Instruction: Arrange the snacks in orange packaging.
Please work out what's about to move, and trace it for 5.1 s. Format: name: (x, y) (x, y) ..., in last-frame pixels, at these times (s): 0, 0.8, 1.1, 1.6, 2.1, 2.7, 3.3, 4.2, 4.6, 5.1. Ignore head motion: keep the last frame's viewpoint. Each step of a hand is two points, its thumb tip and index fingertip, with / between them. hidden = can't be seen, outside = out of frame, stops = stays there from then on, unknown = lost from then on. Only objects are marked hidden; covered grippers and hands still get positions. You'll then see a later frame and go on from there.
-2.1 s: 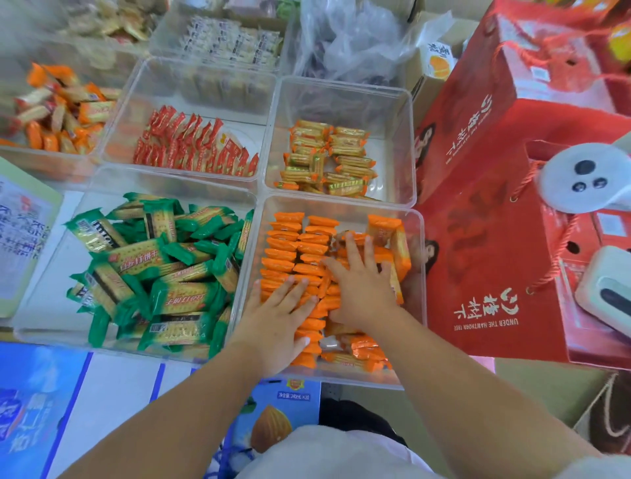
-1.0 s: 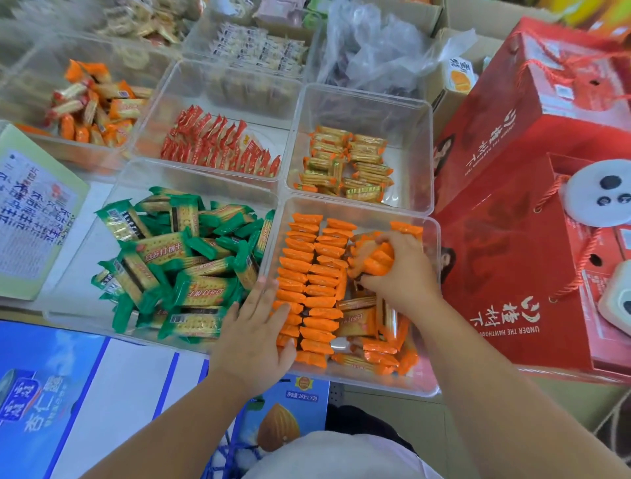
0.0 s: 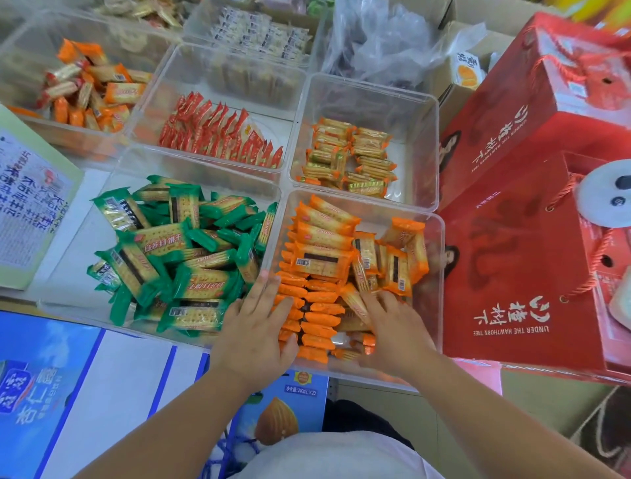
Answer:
orange cracker packet with red lettering: hidden hidden hidden hidden (293, 280) (309, 282) stops
orange cracker packet: (356, 303) (358, 315) (364, 323) (369, 328) (296, 319) hidden hidden hidden hidden hidden
left hand: (294, 334)/(288, 301) (294, 334)/(288, 302) (294, 332)/(287, 300) (294, 334)/(287, 301) (274, 306)/(251, 260) (310, 358)/(304, 324) (294, 337)/(288, 335) (357, 373)/(361, 338) (373, 396)/(366, 363) (360, 391)/(354, 360)
right hand: (352, 359)/(362, 289) (356, 341)/(352, 288) (377, 344)/(369, 315) (381, 355)/(361, 313) (304, 332)/(285, 285) (373, 356)/(377, 361) (371, 318)/(373, 311) (379, 332)/(364, 332) (390, 349)/(393, 335) (369, 330)/(365, 319)

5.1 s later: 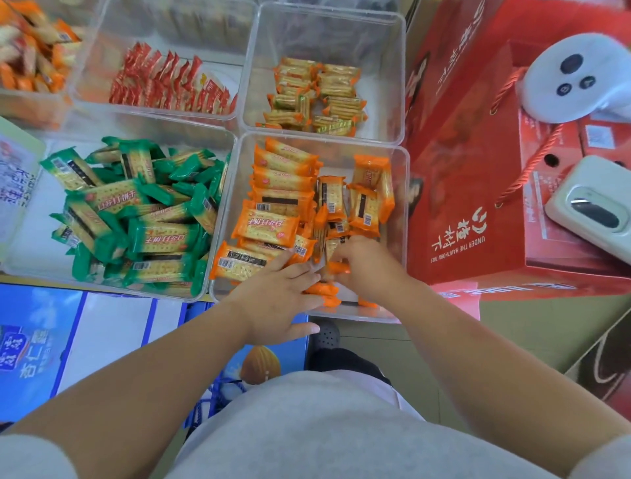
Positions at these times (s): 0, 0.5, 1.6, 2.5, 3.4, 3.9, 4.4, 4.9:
left hand: (320, 325)/(321, 300) (314, 322)/(314, 270) (307, 313)/(315, 264) (306, 309)/(314, 270) (304, 307)/(325, 278) (302, 307)/(317, 283) (302, 309)/(312, 288) (300, 308)/(304, 275)
right hand: (335, 271)/(332, 261) (342, 237)/(332, 221) (314, 261)/(324, 273) (341, 272)/(323, 258) (345, 279)/(324, 258) (356, 254)/(341, 248) (336, 257)/(333, 245) (320, 245)/(323, 245)

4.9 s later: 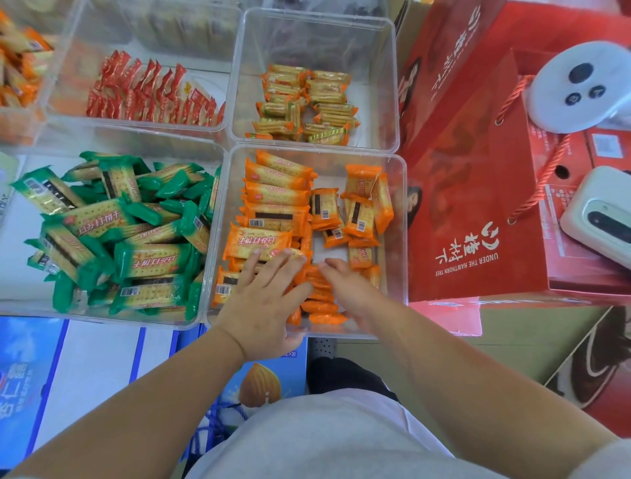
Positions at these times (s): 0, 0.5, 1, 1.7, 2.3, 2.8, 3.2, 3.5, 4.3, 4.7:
left hand: (300, 327)/(304, 292) (305, 332)/(308, 291) (305, 330)/(308, 293) (304, 331)/(309, 292) (316, 287)/(318, 257) (300, 286)/(317, 252) (313, 299)/(321, 256) (314, 302)/(323, 267) (310, 296)/(315, 269) (301, 293)/(302, 269)
right hand: (318, 259)/(321, 257) (325, 246)/(318, 264) (315, 243)/(303, 224) (320, 257)/(323, 255) (319, 254)/(311, 251) (318, 257)/(308, 252) (357, 257)/(355, 256) (363, 274)/(362, 271) (324, 244)/(319, 234) (309, 240)/(306, 239)

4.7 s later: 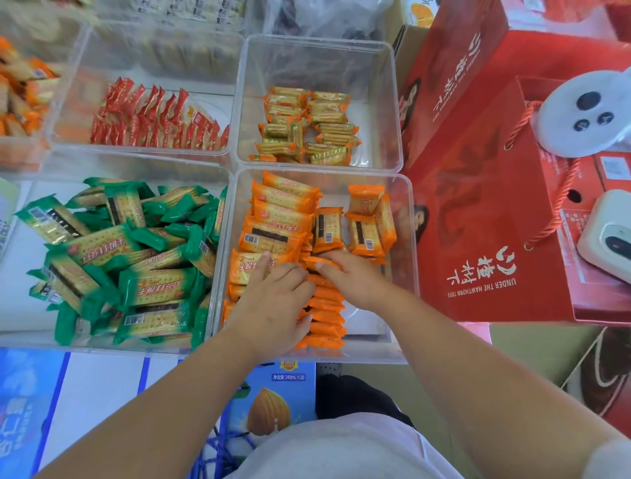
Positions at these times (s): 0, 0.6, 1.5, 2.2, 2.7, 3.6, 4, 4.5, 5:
left hand: (310, 317)/(311, 291) (323, 304)/(322, 259) (319, 301)/(322, 263) (317, 303)/(318, 270) (318, 302)/(322, 263) (318, 305)/(318, 265) (318, 304)/(318, 265) (320, 301)/(320, 261) (327, 315)/(321, 275)
right hand: (316, 261)/(312, 259) (349, 264)/(337, 257) (347, 270)/(336, 271) (357, 271)/(348, 247) (326, 253)/(323, 262) (331, 216)/(329, 224) (318, 218)/(334, 215) (335, 230)/(330, 216) (325, 239)/(323, 231)

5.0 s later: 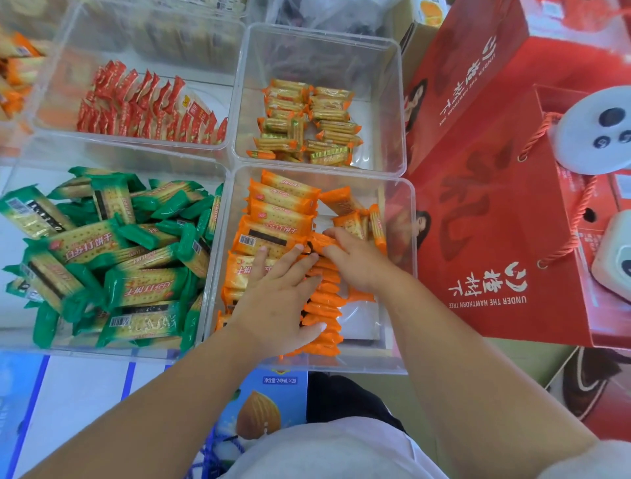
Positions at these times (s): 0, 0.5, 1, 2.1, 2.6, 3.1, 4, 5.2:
orange cracker packet with dark stripe: (351, 225) (351, 225) (351, 225) (354, 224) (348, 218) (331, 213) hidden hidden
orange cracker packet: (378, 229) (378, 229) (378, 229) (378, 229) hidden hidden hidden (363, 219)
left hand: (324, 323)/(319, 281) (348, 372)/(337, 344) (335, 284)/(332, 245) (330, 277)/(324, 238) (330, 276)/(326, 236) (328, 277)/(323, 239) (331, 276)/(331, 235) (331, 265)/(334, 220)
right hand: (324, 243)/(321, 234) (315, 253)/(321, 228) (328, 251)/(323, 227) (345, 246)/(350, 234) (352, 237)/(354, 215) (329, 223)/(331, 212) (341, 208)/(344, 197) (351, 245)/(363, 210)

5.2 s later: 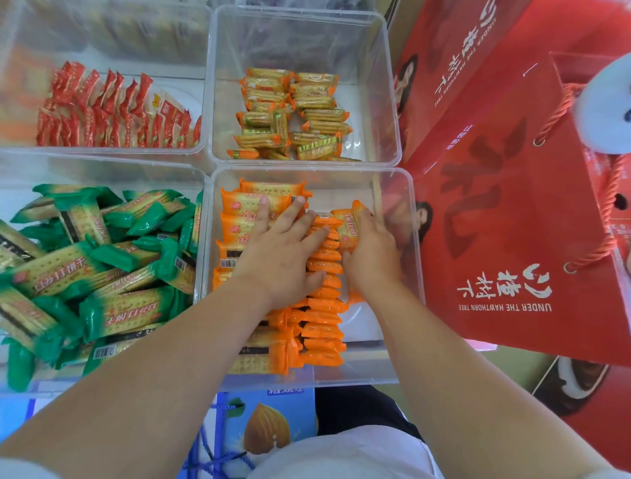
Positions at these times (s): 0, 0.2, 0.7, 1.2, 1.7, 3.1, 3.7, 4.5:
orange cracker packet: (359, 214) (359, 214) (348, 209) (333, 193) (347, 199) (318, 197) stops
left hand: (329, 269)/(327, 219) (328, 268)/(327, 221) (327, 270)/(326, 222) (326, 267)/(321, 207) (333, 265)/(322, 202) (261, 308)/(222, 261) (262, 308)/(196, 254) (265, 307)/(188, 256)
right hand: (349, 243)/(358, 205) (347, 246)/(346, 221) (357, 219)/(361, 214) (327, 214)/(320, 206) (359, 211)/(358, 192) (316, 182)/(317, 214) (345, 194)/(320, 215) (331, 215)/(325, 217)

